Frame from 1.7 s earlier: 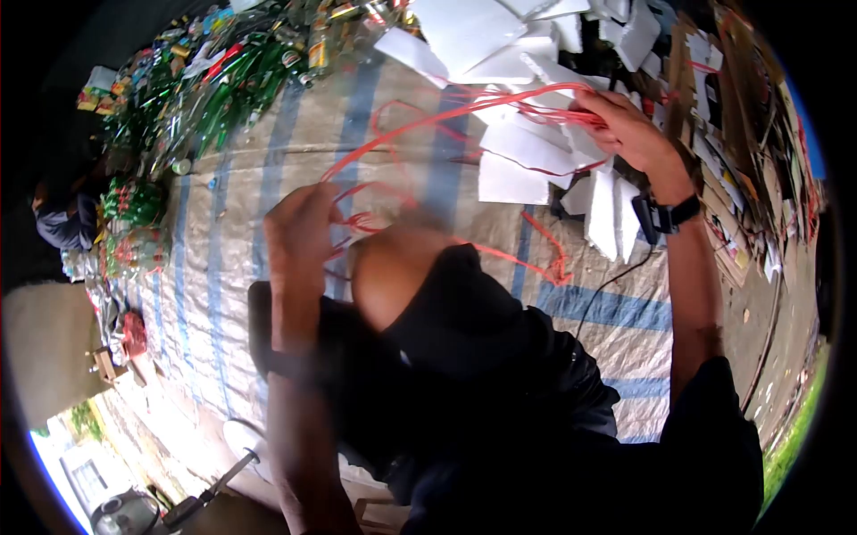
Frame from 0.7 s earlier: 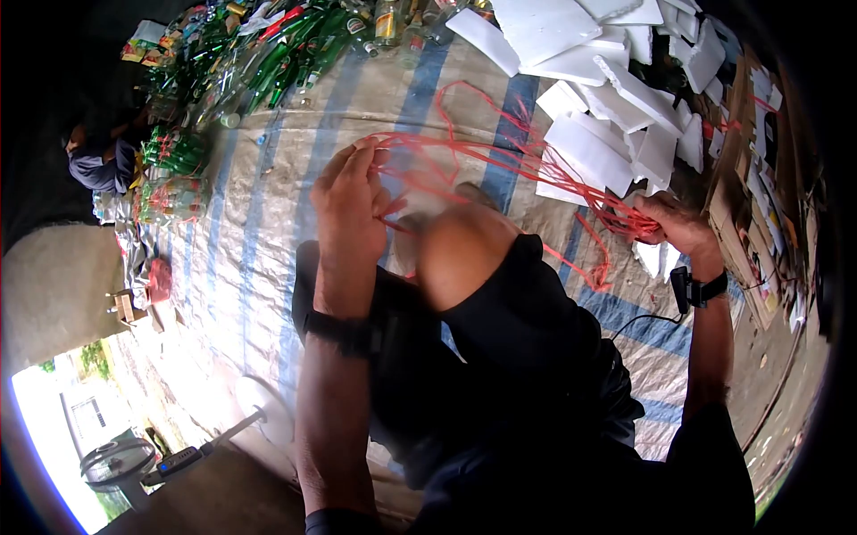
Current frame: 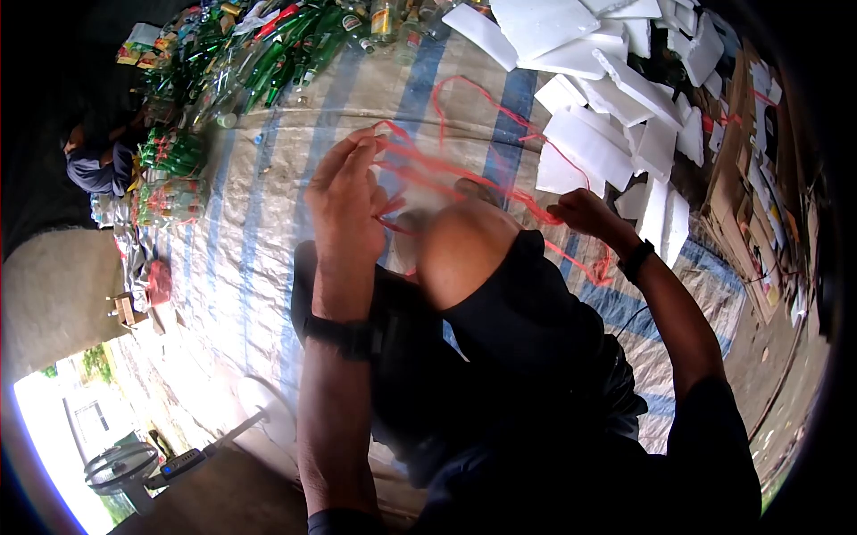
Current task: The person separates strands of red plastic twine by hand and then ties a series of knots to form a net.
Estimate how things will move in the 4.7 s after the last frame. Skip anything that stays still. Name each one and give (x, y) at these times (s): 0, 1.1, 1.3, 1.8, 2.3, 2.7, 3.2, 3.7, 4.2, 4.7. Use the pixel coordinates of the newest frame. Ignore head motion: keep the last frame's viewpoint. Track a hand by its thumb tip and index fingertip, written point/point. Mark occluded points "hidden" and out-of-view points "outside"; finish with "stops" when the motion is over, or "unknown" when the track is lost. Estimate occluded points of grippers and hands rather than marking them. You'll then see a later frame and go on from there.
red plastic twine bundle: (449, 171) (429, 150) (430, 153) (431, 157) (430, 152) (429, 147) (416, 140) (421, 147) (397, 135) (404, 135)
left hand: (369, 137)/(371, 129) (403, 134)/(413, 122) (405, 133)/(415, 121) (407, 141)/(416, 118) (402, 144)/(411, 128) (410, 143)/(417, 135) (391, 128)/(409, 141) (391, 130)/(403, 129) (347, 144)/(357, 119) (293, 153)/(298, 156)
right hand: (551, 209)/(565, 215) (435, 163)/(432, 163) (436, 158)/(427, 157) (426, 155)/(415, 161) (430, 132)/(408, 153) (426, 119)/(413, 138) (435, 111)/(411, 129) (429, 120)/(414, 136) (433, 144)/(409, 130) (459, 105)/(449, 105)

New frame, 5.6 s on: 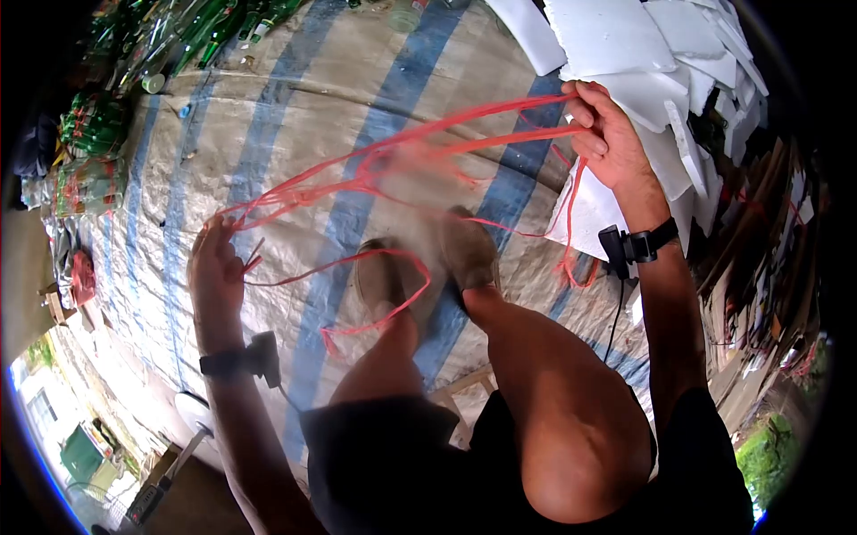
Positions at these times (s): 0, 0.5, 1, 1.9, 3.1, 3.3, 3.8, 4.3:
red plastic twine bundle: (388, 167) (392, 199) (387, 223) (391, 218) (406, 213) (410, 214) (418, 225) (383, 219)
left hand: (214, 215)/(220, 213) (283, 221)/(290, 220) (335, 212)/(342, 212) (357, 227)/(363, 229) (374, 250)/(379, 252) (381, 255)/(386, 256) (394, 258)/(399, 259) (392, 255)/(395, 260)
right hand: (586, 82)/(570, 86) (539, 144)/(541, 147) (570, 306)/(570, 301) (368, 184)/(372, 181) (438, 261)/(425, 263) (487, 169)/(490, 167) (419, 157)/(411, 150) (288, 117)/(295, 118)

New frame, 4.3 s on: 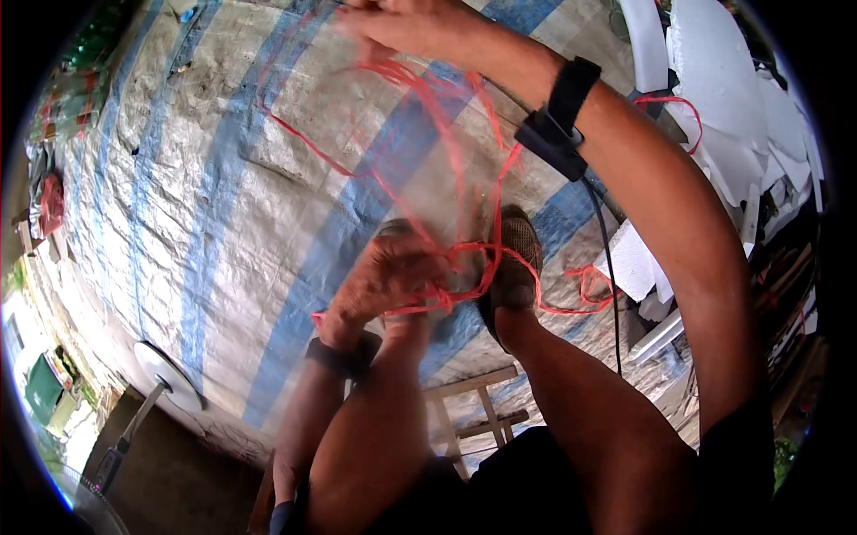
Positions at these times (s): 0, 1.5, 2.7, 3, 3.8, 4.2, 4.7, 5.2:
red plastic twine bundle: (453, 221) (389, 187) (399, 180) (400, 186) (403, 185) (402, 182) (404, 186) (411, 184)
left hand: (443, 264)/(444, 269) (375, 166)/(381, 171) (387, 158)/(393, 159) (387, 157)/(393, 161) (391, 153)/(399, 157) (388, 153)/(398, 153) (394, 153)/(400, 157) (399, 158)/(406, 162)
right hand: (342, 31)/(350, 35) (282, 14)/(277, 8) (399, 171)/(401, 159) (399, 178)/(406, 185) (401, 185)/(398, 191) (399, 179)/(396, 181) (397, 186)/(398, 187) (403, 183)/(404, 192)

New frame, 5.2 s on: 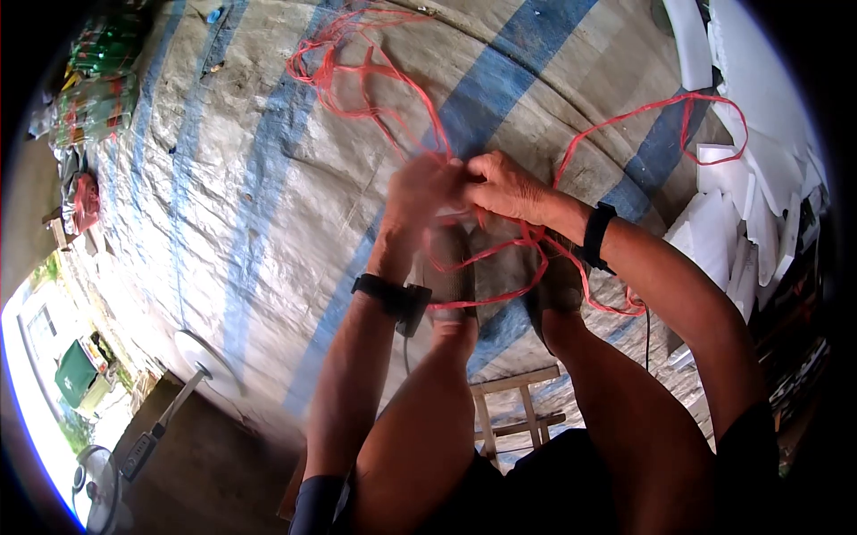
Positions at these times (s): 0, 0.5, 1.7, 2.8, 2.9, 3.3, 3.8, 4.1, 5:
left hand: (449, 158)/(457, 161) (394, 137)/(397, 147) (245, 112)/(258, 107) (184, 103)/(193, 100) (178, 102)/(187, 98) (161, 115)/(167, 111) (123, 137)/(129, 133) (132, 134)/(135, 125) (225, 126)/(238, 139)
right hand: (455, 185)/(456, 193) (469, 192)/(467, 192) (475, 191)/(479, 197) (471, 189)/(476, 192) (474, 183)/(482, 190) (484, 189)/(493, 190) (487, 188)/(494, 187) (487, 188)/(496, 187) (497, 181)/(506, 180)

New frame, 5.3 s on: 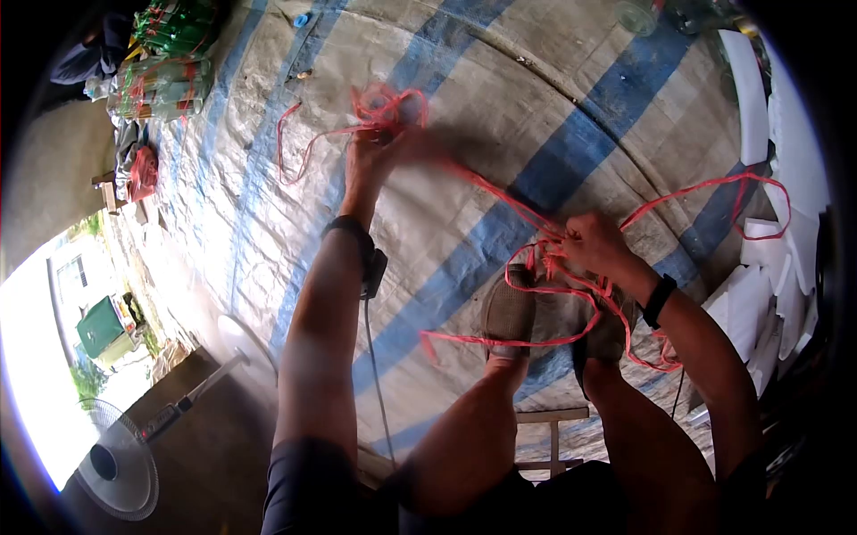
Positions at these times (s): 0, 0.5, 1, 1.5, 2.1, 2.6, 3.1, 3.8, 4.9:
red plastic twine bundle: (546, 230) (550, 229) (550, 231) (551, 232) (540, 224) (545, 221) (545, 224) (548, 222) (562, 216)
left hand: (406, 130)/(394, 138) (389, 109)/(395, 114) (378, 104)/(380, 109) (295, 104)/(307, 109) (269, 79)/(273, 79) (371, 138)/(356, 133) (529, 260)/(519, 256) (538, 247)/(527, 246) (538, 240)/(540, 246)
right hand: (566, 239)/(573, 237) (568, 237)/(576, 237) (569, 235)/(577, 236) (566, 237)/(573, 238) (560, 238)/(566, 237) (548, 235)/(565, 234) (555, 219)/(565, 222) (561, 221)/(565, 222) (566, 205)/(569, 208)

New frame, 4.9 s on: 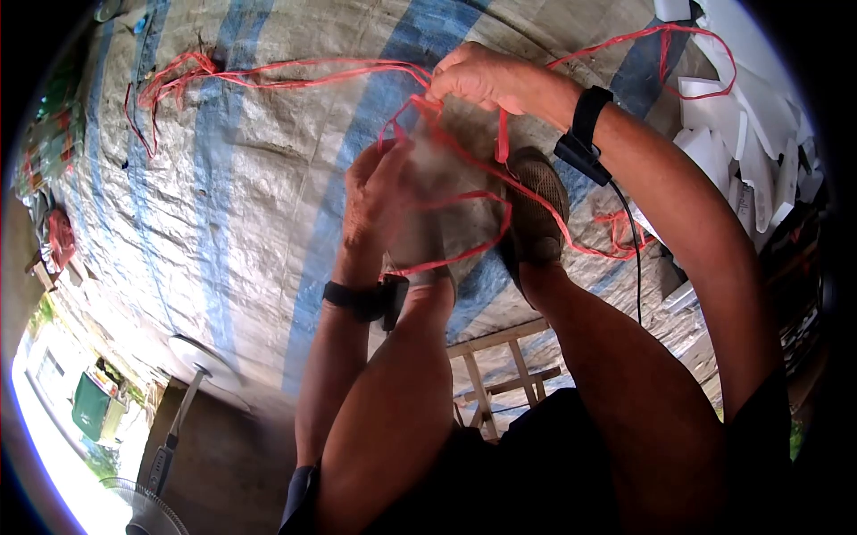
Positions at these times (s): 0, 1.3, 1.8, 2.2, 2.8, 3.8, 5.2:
red plastic twine bundle: (428, 104) (427, 108) (432, 104) (434, 92) (439, 99) (438, 84) (430, 96)
left hand: (402, 139)/(411, 146) (250, 281)/(256, 280) (360, 228)/(355, 217) (420, 113)/(427, 85) (430, 100)/(432, 85) (422, 91)/(426, 90) (424, 90)/(429, 85)
right hand: (430, 92)/(438, 94) (434, 93)/(446, 97) (438, 89)/(452, 94) (442, 91)/(437, 93) (451, 85)/(462, 92) outside/(699, 4) (517, 2)/(527, 15)

